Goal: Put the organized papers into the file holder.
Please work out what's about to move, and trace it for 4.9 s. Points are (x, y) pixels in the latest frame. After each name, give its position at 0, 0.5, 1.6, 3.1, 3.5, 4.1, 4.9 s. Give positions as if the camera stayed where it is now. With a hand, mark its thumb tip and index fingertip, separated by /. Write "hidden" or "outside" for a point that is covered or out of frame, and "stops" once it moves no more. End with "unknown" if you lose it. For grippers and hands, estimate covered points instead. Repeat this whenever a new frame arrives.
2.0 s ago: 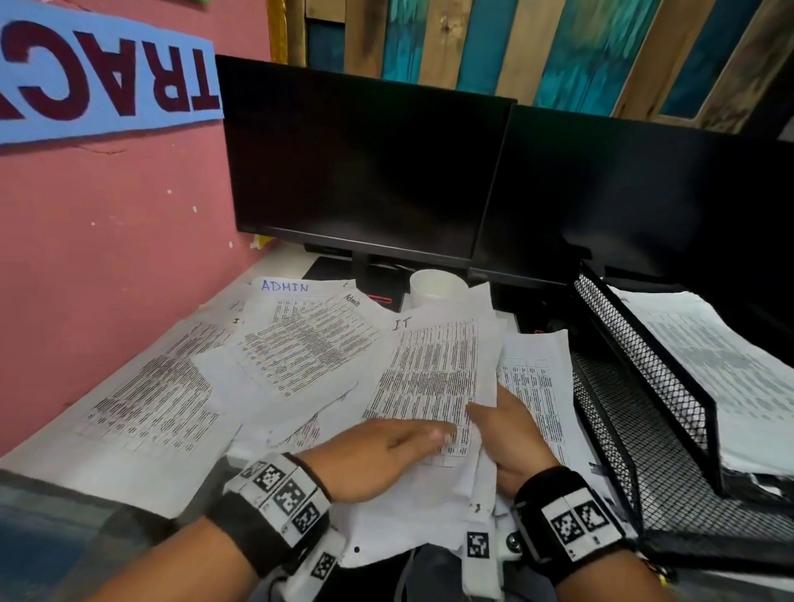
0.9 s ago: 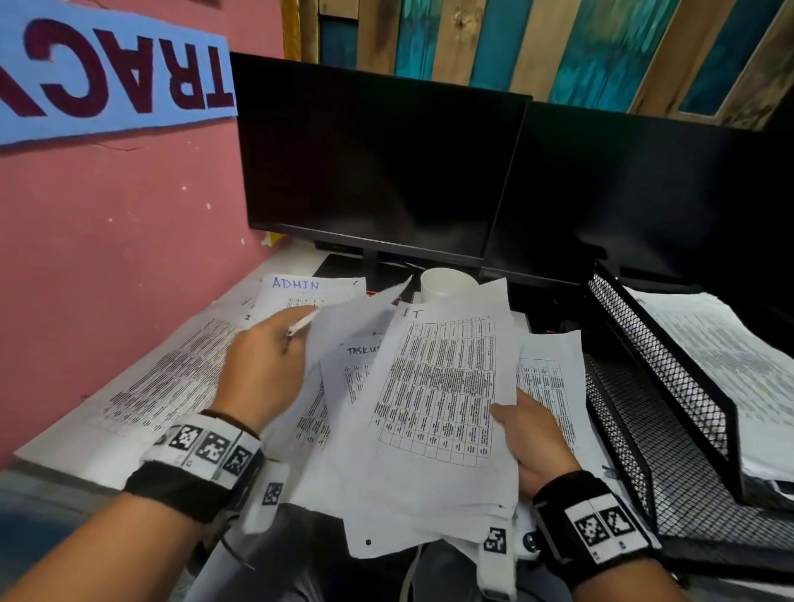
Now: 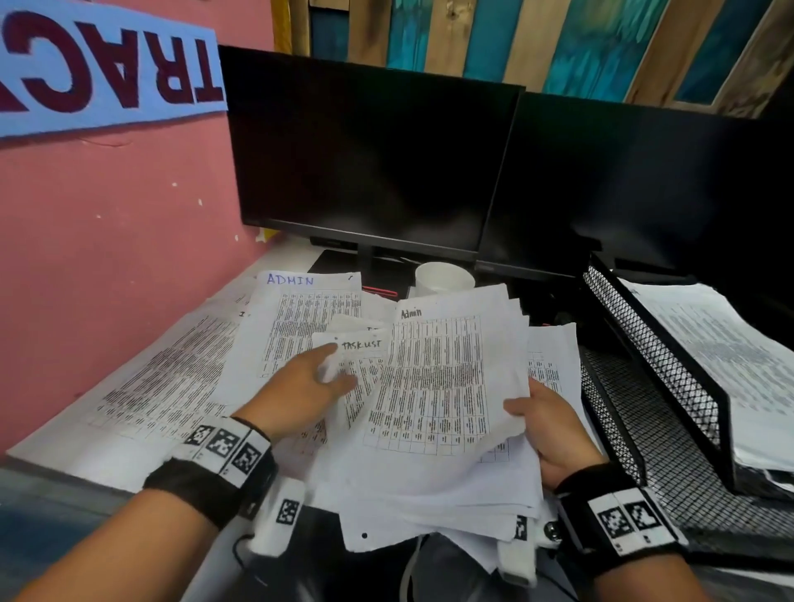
stack of printed papers: (437, 403) (431, 410) (417, 273) (364, 266) (392, 296) hidden hidden
left hand: (360, 373)/(341, 337) (353, 397)/(354, 375) (355, 306)/(365, 283) (354, 317)/(366, 324) (412, 350)/(414, 357) unknown
right hand: (510, 413)/(491, 382) (502, 420)/(483, 388) (493, 338)/(484, 299) (466, 368)/(502, 340) (474, 373)/(470, 356) unknown

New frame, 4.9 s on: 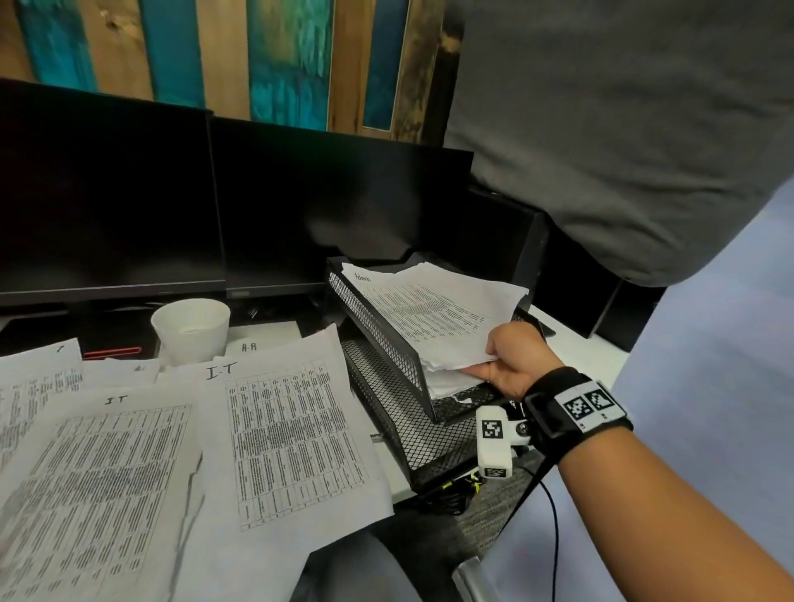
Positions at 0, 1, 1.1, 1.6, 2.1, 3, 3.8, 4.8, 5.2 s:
stack of printed papers: (292, 441) (292, 441) (292, 441) (206, 464) (172, 365) (156, 490) (151, 498) (111, 501) (121, 495)
sheet labeled IT: (93, 490) (93, 490) (93, 490) (93, 490) (93, 490) outside outside hidden hidden
sheet labeled ADMIN in blue: (27, 397) (27, 397) (27, 397) (27, 397) (27, 397) hidden hidden outside outside

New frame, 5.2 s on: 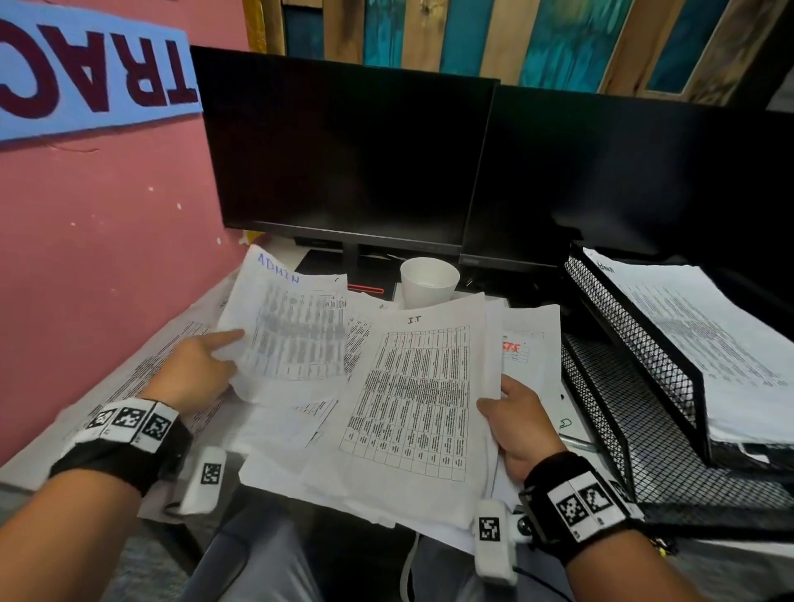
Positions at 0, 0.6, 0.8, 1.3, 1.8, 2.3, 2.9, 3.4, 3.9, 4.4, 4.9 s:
stack of printed papers: (412, 403) (420, 410) (418, 411) (427, 412) (423, 414) (419, 416) (421, 409) (399, 401) (395, 399) (399, 400) (389, 412)
sheet labeled ADMIN in blue: (292, 329) (407, 404) (415, 411) hidden hidden hidden hidden hidden hidden hidden hidden
sheet labeled IT: (143, 372) (143, 372) (143, 372) (143, 372) (131, 376) (247, 314) (409, 385) hidden hidden hidden hidden
sheet labeled Task List: hidden (296, 349) (296, 349) (296, 349) (296, 349) (296, 349) (296, 349) (296, 349) (252, 345) (214, 282) (377, 405)
left hand: (226, 367)/(245, 329) (331, 430)/(356, 388) (344, 412)/(362, 376) (290, 393)/(281, 358) (217, 392)/(237, 364) (288, 329)/(271, 368) (377, 388)/(402, 370) (240, 381)/(216, 341) (221, 355)/(203, 365) (142, 290)/(160, 294) (291, 358)/(282, 380)
right hand: (483, 409)/(467, 382) (463, 385)/(459, 378) (481, 373)/(464, 377) (470, 396)/(461, 376) (465, 398)/(458, 379) (468, 396)/(456, 377) (467, 403)/(454, 380) (467, 384)/(459, 376) (459, 407)/(458, 388) (466, 405)/(461, 387) (464, 364)/(457, 377)

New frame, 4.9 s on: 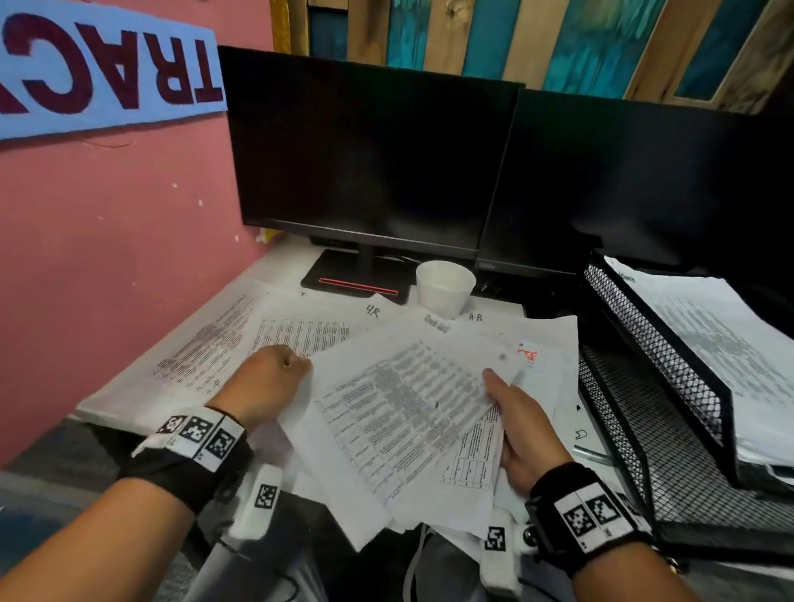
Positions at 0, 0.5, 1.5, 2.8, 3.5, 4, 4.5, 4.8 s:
stack of printed papers: (403, 416) (445, 385) (460, 322) (465, 324) (714, 486) (649, 434) (663, 425) (663, 425)
left hand: (307, 357)/(298, 379) (363, 368)/(341, 322) (374, 258)/(386, 248) (421, 371)/(415, 369) unknown
right hand: (480, 370)/(472, 383) (509, 363)/(510, 335) (542, 311)/(548, 274) (542, 410)/(533, 388) outside (763, 492)/(754, 477) (576, 453)/(569, 446) (545, 395)/(562, 374)

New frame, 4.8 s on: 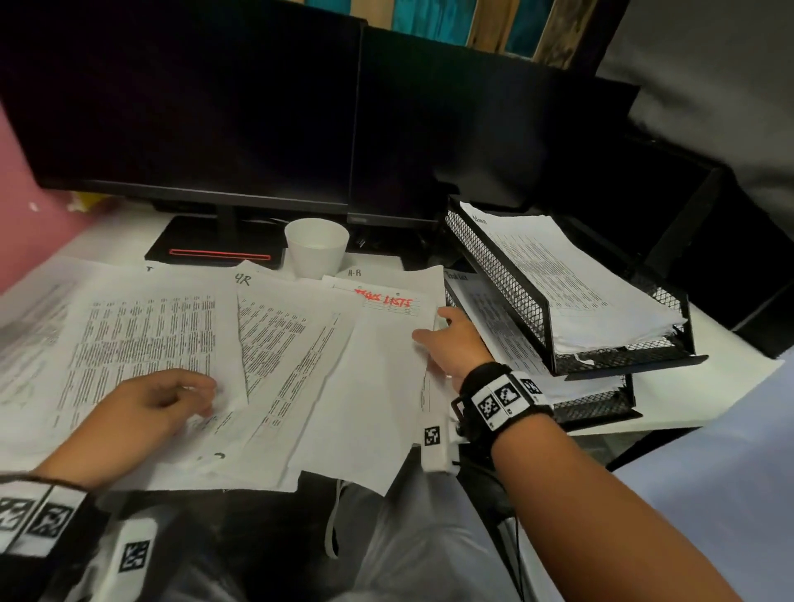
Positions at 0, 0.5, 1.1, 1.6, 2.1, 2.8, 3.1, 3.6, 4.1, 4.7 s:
papers with red-lettered sheet: (370, 379) (407, 286) (332, 350) (319, 415) (351, 365) (381, 350) (371, 356) (347, 368) (355, 354) (387, 332)
printed table sheet: (149, 348) (149, 348) (132, 340) (287, 305) hidden hidden hidden hidden hidden hidden
sheet labeled HR: (273, 354) (273, 354) (273, 354) (273, 354) (273, 354) (273, 354) (205, 357) (250, 337) (349, 356) hidden
left hand: (209, 394)/(222, 383) (221, 399)/(223, 386) (167, 404)/(185, 406) (269, 383)/(294, 364) (234, 413)/(253, 372) (213, 474)/(234, 381) (209, 436)/(237, 390) (194, 332)/(235, 300) (340, 393)/(342, 351) (244, 489)/(271, 423)
right hand: (416, 333)/(430, 312) (471, 255)/(470, 239) (393, 329)/(381, 303) (378, 320)/(364, 322) (407, 342)/(391, 320) (438, 334)/(422, 313) (429, 339)/(416, 318) (403, 343)/(388, 326) (391, 342)/(377, 320) (443, 328)/(432, 312)

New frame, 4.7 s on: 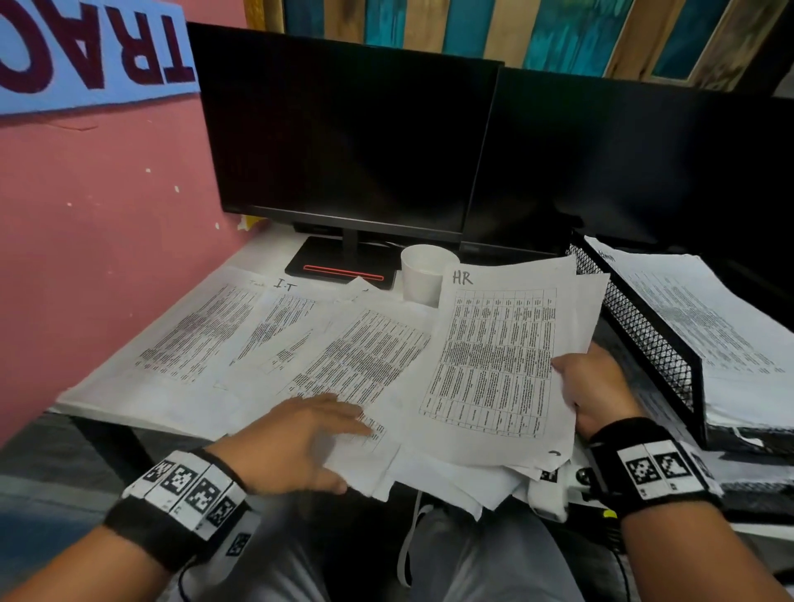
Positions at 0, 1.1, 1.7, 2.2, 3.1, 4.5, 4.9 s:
papers with red-lettered sheet: (496, 366) (452, 395) (462, 396) (479, 401) (476, 388) (413, 292) (401, 289)
sheet labeled HR: (354, 366) (451, 376) (462, 378) hidden hidden hidden hidden
sheet labeled ADMIN in black: hidden (326, 374) (326, 374) (342, 350) (300, 260) hidden hidden
left hand: (349, 494)/(378, 437) (425, 405)/(449, 405) (453, 402)/(473, 399) (366, 365)/(368, 329) (227, 260)/(236, 257) (359, 283)/(347, 238) (356, 247)/(351, 226)
right hand: (558, 370)/(546, 351) (521, 342)/(476, 355) (502, 397)/(492, 362) (547, 392)/(532, 369) (538, 382)/(524, 343) (503, 297)/(519, 272) (483, 285)/(494, 238)

